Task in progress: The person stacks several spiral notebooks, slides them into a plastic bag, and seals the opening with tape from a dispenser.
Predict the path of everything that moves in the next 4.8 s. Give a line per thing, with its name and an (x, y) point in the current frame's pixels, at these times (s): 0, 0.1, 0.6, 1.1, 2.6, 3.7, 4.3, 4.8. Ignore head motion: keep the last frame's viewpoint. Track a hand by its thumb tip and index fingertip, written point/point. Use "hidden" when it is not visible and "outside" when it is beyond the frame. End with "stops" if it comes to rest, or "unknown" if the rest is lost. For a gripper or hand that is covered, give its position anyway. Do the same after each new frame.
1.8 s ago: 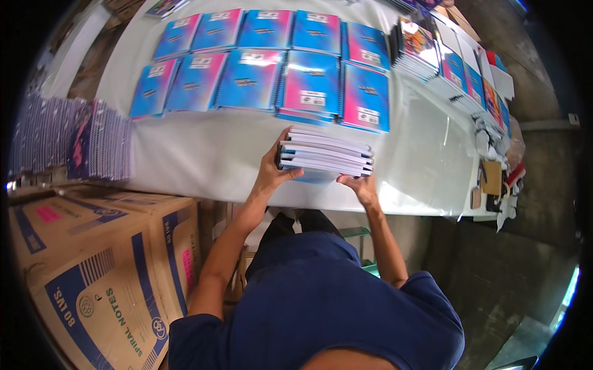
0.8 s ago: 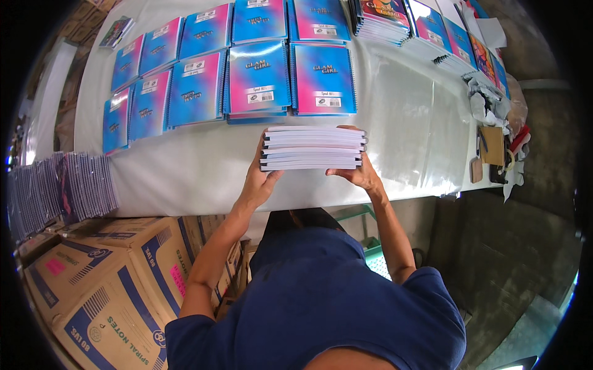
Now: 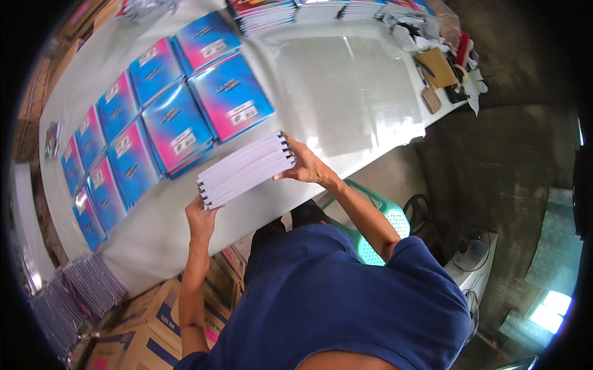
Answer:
stack of spiral notebooks: (246, 170) (261, 154) (355, 85) (352, 89) (359, 87) (358, 87) (362, 82) (361, 82)
clear plastic wrap: (341, 94) (341, 94) (341, 94) (341, 94) (361, 89) (359, 94) (360, 86) (359, 84)
left hand: (220, 202)/(214, 187) (232, 184)/(225, 165) (333, 74)/(331, 76) (334, 83)/(322, 79) (354, 82)/(329, 65) (353, 87)/(323, 65) (347, 86)/(321, 68) (344, 148)/(340, 115)
right hand: (275, 179)/(271, 138) (293, 165)/(291, 127) (370, 76)/(365, 81) (366, 80)/(363, 87) (356, 120)/(355, 113) (372, 139)/(365, 124) (378, 93)/(371, 82) (362, 99)/(358, 91)

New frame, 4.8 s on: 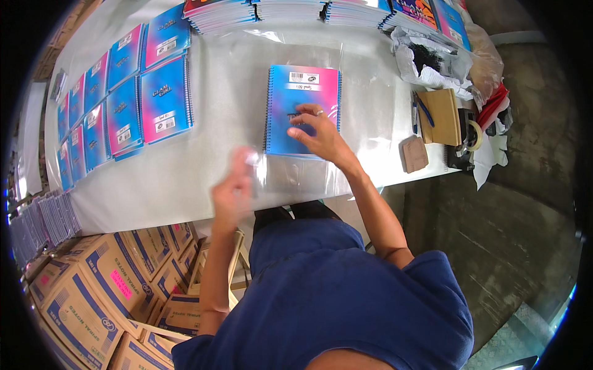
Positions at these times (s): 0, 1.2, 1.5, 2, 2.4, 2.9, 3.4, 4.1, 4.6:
left hand: (244, 186)/(243, 150) (293, 99)/(312, 95) (300, 100)/(318, 98) (297, 104)/(315, 99) (298, 104)/(320, 101) (308, 91)/(356, 84) (289, 101)/(350, 84) (290, 95)/(346, 72) (301, 98)/(351, 71)
right hand: (292, 133)/(294, 121) (304, 124)/(303, 119) (321, 130)/(302, 116) (333, 129)/(314, 118) (333, 135)/(310, 122) (326, 138)/(310, 129) (468, 158)/(464, 157) (439, 159)/(441, 162) (308, 113)/(315, 107)

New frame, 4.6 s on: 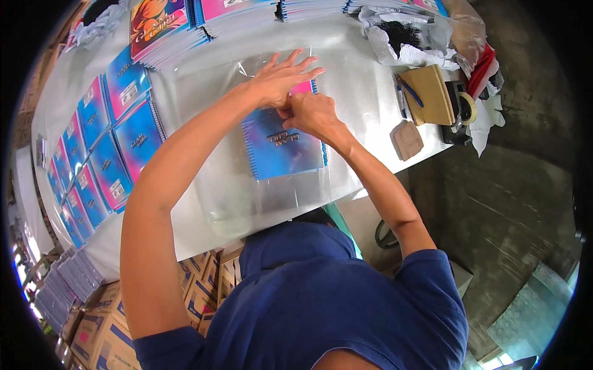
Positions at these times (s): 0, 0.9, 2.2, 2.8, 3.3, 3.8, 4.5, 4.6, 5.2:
stack of spiral notebooks: (283, 131) (279, 146) (287, 148) (287, 142) (287, 139) (287, 138) (294, 140) (294, 141) (306, 137)
clear plastic wrap: (283, 131) (279, 135) (287, 162) (288, 146) (287, 139) (288, 136) (294, 150) (294, 150) (304, 141)
left hand: (277, 111)/(323, 70) (260, 148)/(252, 105) (250, 170)/(246, 145) (263, 168)/(263, 127) (261, 152)/(269, 125) (261, 137)/(275, 113) (253, 163)/(294, 150) (254, 162)/(294, 151) (276, 159)/(302, 109)
right hand: (288, 126)/(293, 118) (302, 149)/(325, 101) (340, 202)/(325, 142) (317, 188)/(324, 149) (311, 152)/(317, 143) (313, 136)/(314, 118) (312, 175)/(316, 168) (305, 174)/(308, 171) (294, 163)/(290, 163)

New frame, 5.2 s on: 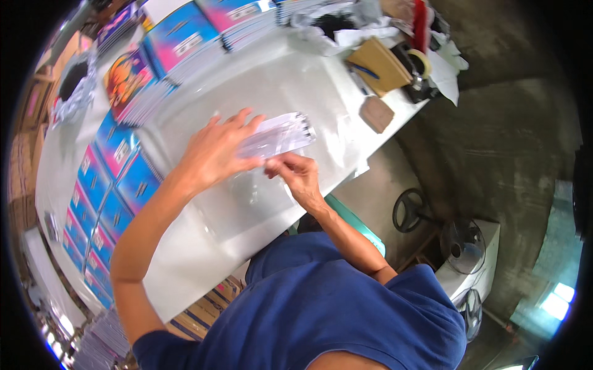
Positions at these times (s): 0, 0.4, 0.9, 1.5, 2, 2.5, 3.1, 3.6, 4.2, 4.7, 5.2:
stack of spiral notebooks: (271, 138) (263, 139) (264, 141) (264, 138) (271, 135) (245, 149) (237, 166) (236, 163) (247, 152) stops
clear plastic wrap: (272, 142) (266, 140) (266, 141) (264, 139) (271, 135) (253, 161) (237, 166) (230, 172) (248, 148) (243, 151) (242, 148)
left hand: (253, 165)/(259, 116) (230, 172)/(242, 120) (228, 172)/(239, 117) (252, 165)/(249, 111) (153, 154)/(119, 147) (235, 206)/(188, 151) (191, 221)/(161, 147) (229, 199)/(200, 161) (238, 191)/(235, 162) (239, 185)/(231, 163) (230, 164)/(221, 142)
right hand: (272, 165)/(270, 167) (429, 84)/(428, 84) (432, 102)/(437, 103) (263, 156)/(273, 168) (245, 170)/(236, 158) (286, 153)/(259, 108) (279, 146)/(242, 135) (242, 195)/(241, 179) (259, 83)/(243, 65) (284, 165)/(272, 148) (265, 144)/(264, 126)

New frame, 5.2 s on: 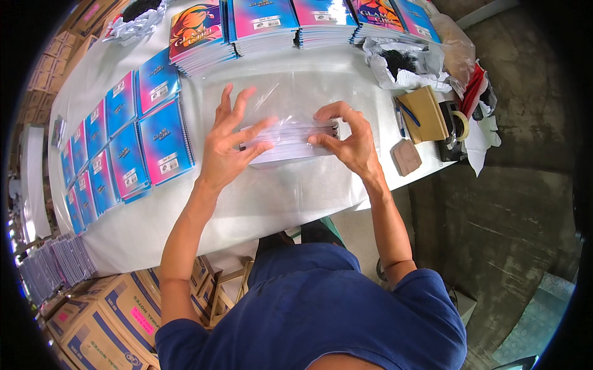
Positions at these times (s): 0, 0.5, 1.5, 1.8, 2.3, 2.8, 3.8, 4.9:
stack of spiral notebooks: (289, 142) (289, 146) (296, 144) (294, 129) (298, 132) (288, 138) (292, 137) (319, 143)
clear plastic wrap: (287, 134) (290, 139) (296, 149) (293, 132) (297, 137) (290, 132) (291, 144) (319, 143)
left hand: (270, 143)/(272, 119) (270, 146)/(278, 138) (261, 163)/(291, 145) (258, 149)/(286, 127) (262, 156)/(289, 131) (261, 132)/(273, 121) (263, 159)/(289, 149) (253, 159)/(279, 106)
right hand: (310, 140)/(316, 124) (313, 140)/(304, 128) (292, 172)/(289, 183) (305, 173)/(299, 183) (320, 143)/(335, 112) (311, 129)/(301, 116) (290, 162)/(286, 178) (466, 150)/(463, 150)

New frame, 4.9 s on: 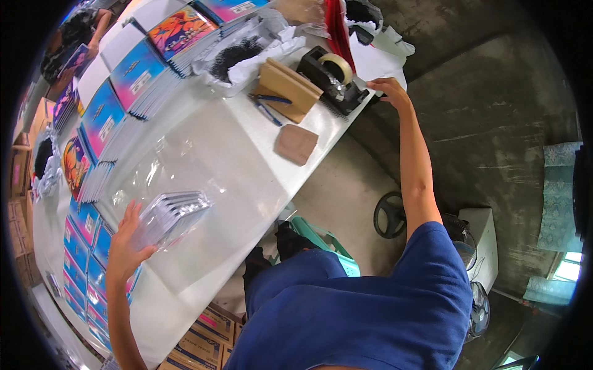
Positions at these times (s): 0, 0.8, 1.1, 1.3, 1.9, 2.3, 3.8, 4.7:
stack of spiral notebooks: (171, 217) (159, 225) (156, 225) (153, 227) (181, 262) (108, 335) outside outside
clear plastic wrap: (171, 217) (159, 225) (160, 224) (166, 218) (181, 262) (108, 335) outside outside
blue and pink spiral notebook: (100, 334) (100, 334) (100, 334) (100, 334) (100, 334) (100, 334) (115, 355) (137, 353)
blue and pink spiral notebook: (100, 320) (100, 320) (100, 320) (100, 320) (100, 320) (100, 320) (100, 320) (105, 346)
left hand: (152, 251)/(139, 202) (155, 244)/(138, 197) (162, 238)/(146, 193) (169, 245)/(153, 203) (160, 289)/(177, 270) (148, 342)/(147, 334) (123, 364)/(114, 365) (112, 353)/(107, 353)
right hand: (371, 85)/(371, 86) (251, 195)/(254, 199) (173, 233)/(185, 238) (189, 226)/(203, 231) (199, 234)/(201, 224) (103, 318)/(106, 313) (133, 345)/(129, 344) (111, 303)/(106, 312)

